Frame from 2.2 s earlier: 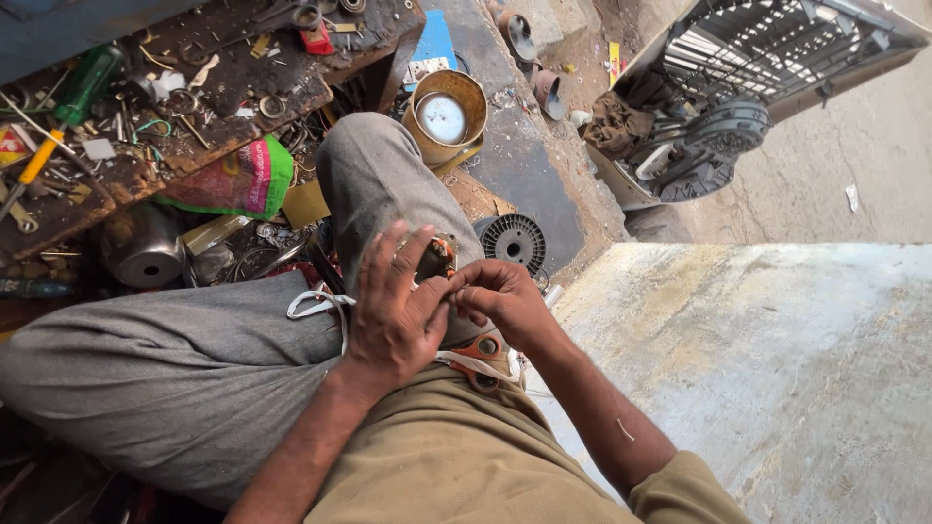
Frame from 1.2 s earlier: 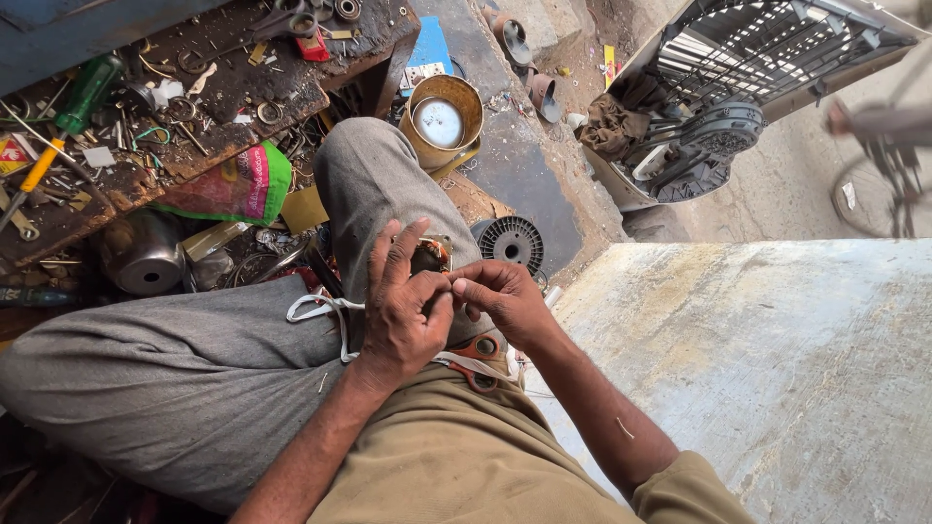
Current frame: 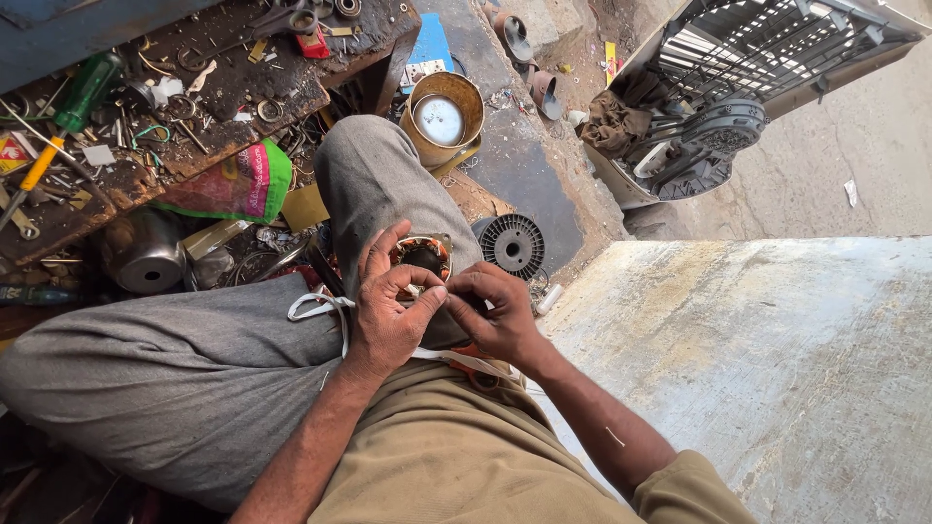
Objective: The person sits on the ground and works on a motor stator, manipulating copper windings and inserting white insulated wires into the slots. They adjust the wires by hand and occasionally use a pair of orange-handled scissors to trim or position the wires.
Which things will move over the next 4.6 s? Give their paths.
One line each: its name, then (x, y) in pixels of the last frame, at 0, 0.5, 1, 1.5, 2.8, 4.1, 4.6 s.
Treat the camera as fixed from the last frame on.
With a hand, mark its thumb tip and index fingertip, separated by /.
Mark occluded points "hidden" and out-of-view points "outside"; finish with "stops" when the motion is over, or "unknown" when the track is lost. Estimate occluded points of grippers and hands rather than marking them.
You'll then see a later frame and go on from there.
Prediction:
left hand: (449, 290)/(443, 287) (446, 289)/(439, 280) (446, 292)/(448, 277) (439, 275)/(439, 270) (426, 285)/(419, 281) (438, 276)/(437, 271) (437, 302)/(429, 292)
right hand: (446, 298)/(447, 290) (453, 286)/(451, 283) (453, 289)/(457, 289) (453, 289)/(450, 279) (457, 295)/(460, 289) (460, 292)/(466, 290) (464, 290)/(464, 282)

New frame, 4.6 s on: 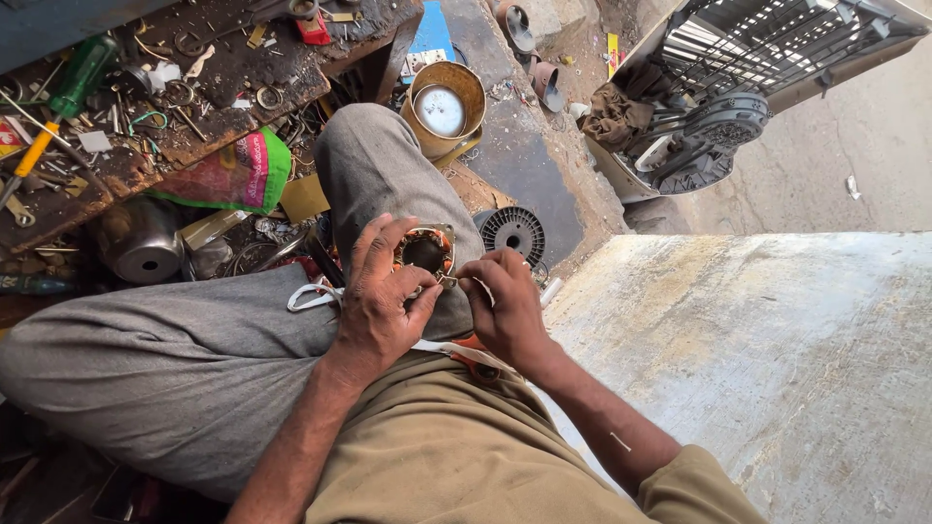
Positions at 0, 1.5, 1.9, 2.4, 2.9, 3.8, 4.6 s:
right hand: (465, 282)/(464, 274) (450, 287)/(453, 279) (457, 283)/(452, 254) (451, 286)/(452, 263) (455, 285)/(452, 276) (442, 289)/(446, 275) (454, 286)/(453, 281)

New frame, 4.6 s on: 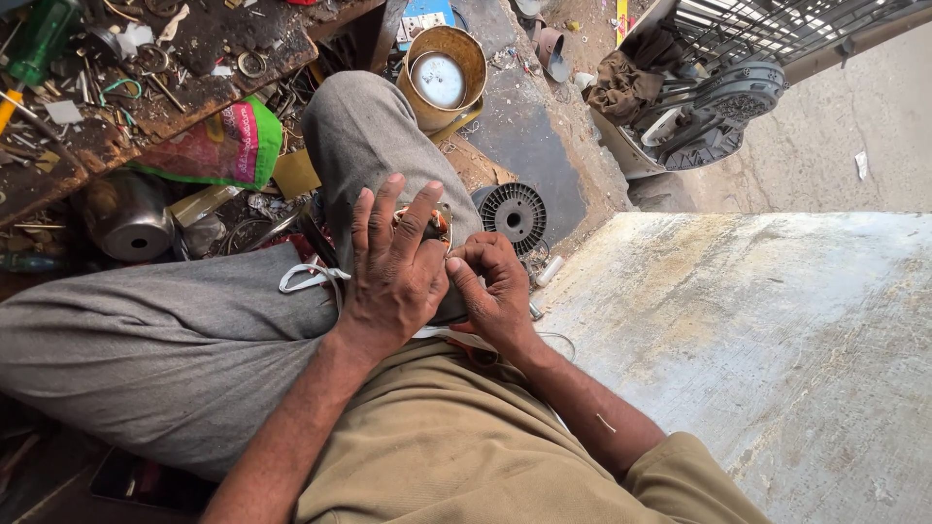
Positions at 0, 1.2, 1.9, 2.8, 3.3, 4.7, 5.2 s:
long white fabric tape: (315, 275) (315, 275) (315, 275) (315, 275) (315, 275) (396, 325) (359, 319)
orange-handled scissors: (466, 341) (466, 341) (466, 341) (466, 341) hidden (450, 315) (446, 332)
left hand: (442, 256)/(428, 258) (430, 263)/(431, 235) (424, 251)/(428, 227) (439, 268)/(428, 248) (432, 265)/(428, 255) (388, 253)/(386, 229) unknown
right hand: (452, 265)/(451, 260) (446, 266)/(441, 258) (448, 273)/(448, 265) (454, 268)/(447, 255) (451, 348)/(447, 325) (477, 337)/(456, 301) (473, 348)/(465, 343)

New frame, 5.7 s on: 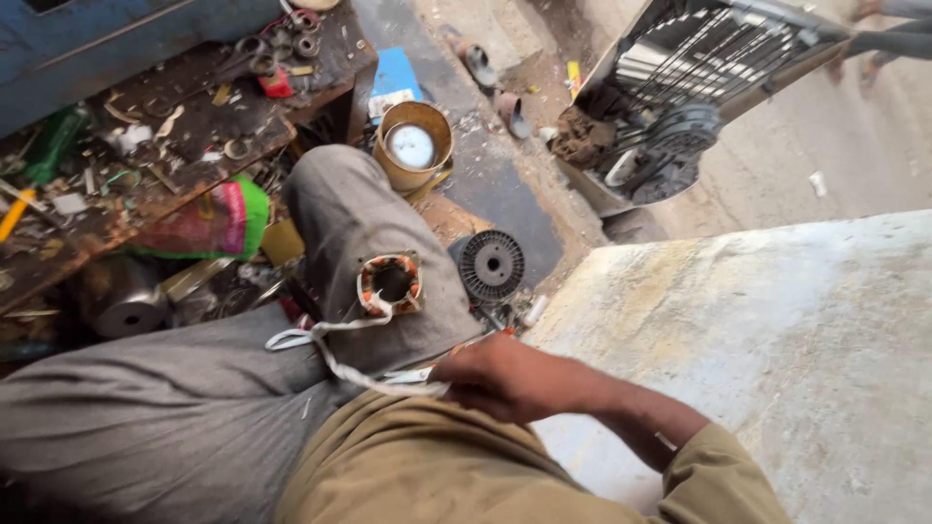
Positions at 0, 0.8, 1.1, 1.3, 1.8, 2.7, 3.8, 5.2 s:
motor stator with copper windings: (389, 284) (389, 284) (389, 284) (389, 284) (389, 284) (415, 287) (405, 291) (405, 291)
long white fabric tape: (341, 367) (307, 405) (289, 370) (289, 358) (280, 349) (289, 349) (289, 345) (287, 339)
left hand: outside (329, 422)/(316, 375) (443, 374)/(441, 331) (429, 371)/(427, 342) (412, 356)/(413, 341) (437, 319)/(439, 314) (426, 348)/(423, 334) (431, 341)/(432, 323)
right hand: (454, 402)/(442, 387) (456, 357)/(457, 349) (453, 352)/(444, 358) (461, 346)/(452, 347) (472, 350)/(470, 357) (458, 333)/(461, 317) (450, 347)/(454, 349) (442, 332)/(449, 324)

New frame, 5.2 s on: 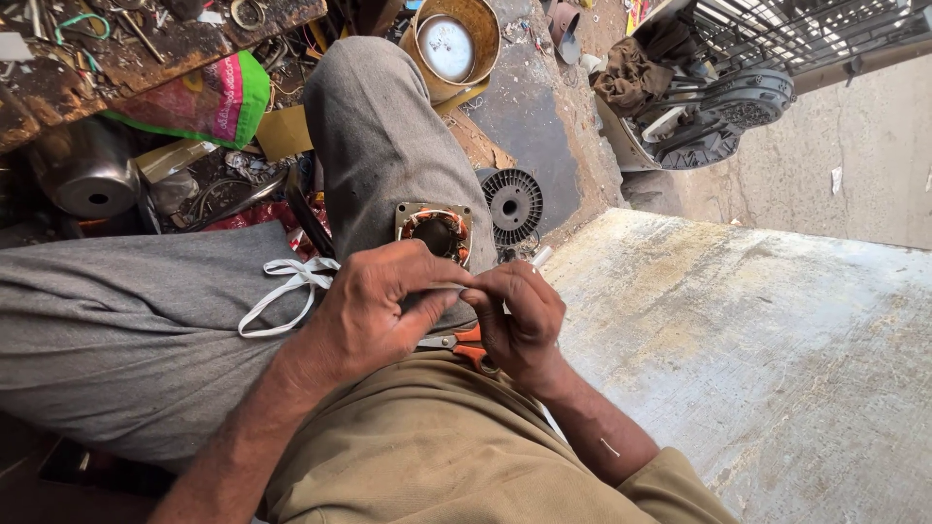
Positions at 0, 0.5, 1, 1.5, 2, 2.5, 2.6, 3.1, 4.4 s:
long white fabric tape: (300, 282) (284, 287) (287, 284) (288, 281) (399, 259) (439, 270) (456, 255) (466, 270) (412, 354)
left hand: (453, 298)/(458, 280) (428, 252)/(420, 253) (432, 251)/(424, 258) (448, 254)/(449, 251) (345, 274)/(357, 247) (412, 343)/(417, 270) (417, 344)/(423, 273) (398, 300)/(394, 263) (415, 270)/(430, 246)
right hand: (463, 287)/(473, 281) (488, 267)/(490, 256) (475, 281)/(480, 265) (460, 276)/(467, 272) (596, 276)/(600, 282) (543, 283)/(551, 277) (602, 270)/(610, 270) (500, 312)/(503, 304) (440, 295)/(431, 266)

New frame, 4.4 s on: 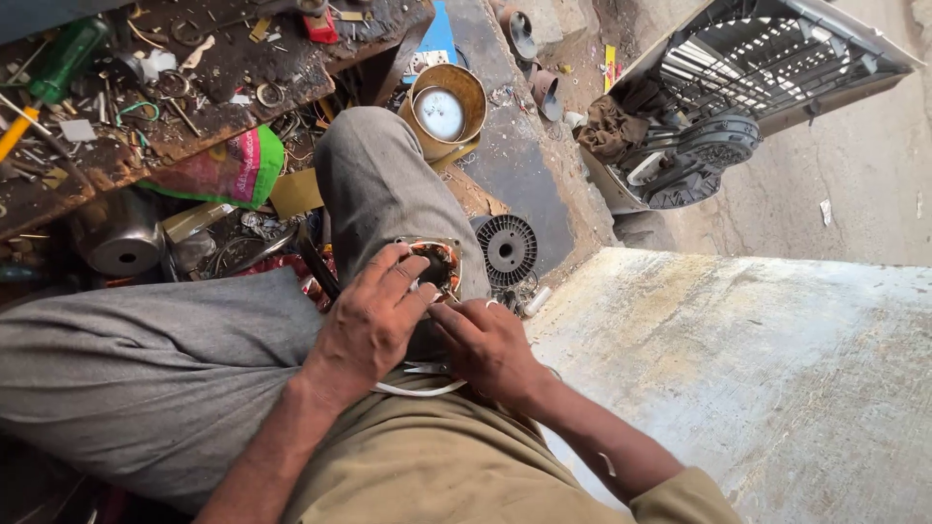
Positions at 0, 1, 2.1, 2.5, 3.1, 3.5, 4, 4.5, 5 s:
long white fabric tape: (415, 390) (378, 321) (295, 308) (386, 352) (347, 353) (323, 319) (292, 300) stops
left hand: (415, 308)/(428, 285) (429, 354)/(441, 325) (390, 367)/(371, 289) (366, 360)/(361, 336) (375, 382)/(370, 327) (433, 375)/(439, 341) (406, 298)/(412, 290) (432, 294)/(432, 301) (430, 283)/(436, 283)
right hand: (441, 333)/(431, 305) (416, 383)/(402, 370) (434, 377)/(424, 379) (451, 331)/(439, 322) (431, 357)/(425, 349) (446, 355)/(441, 352) (463, 326)/(467, 321) (452, 318)/(460, 301) (489, 309)/(496, 304)

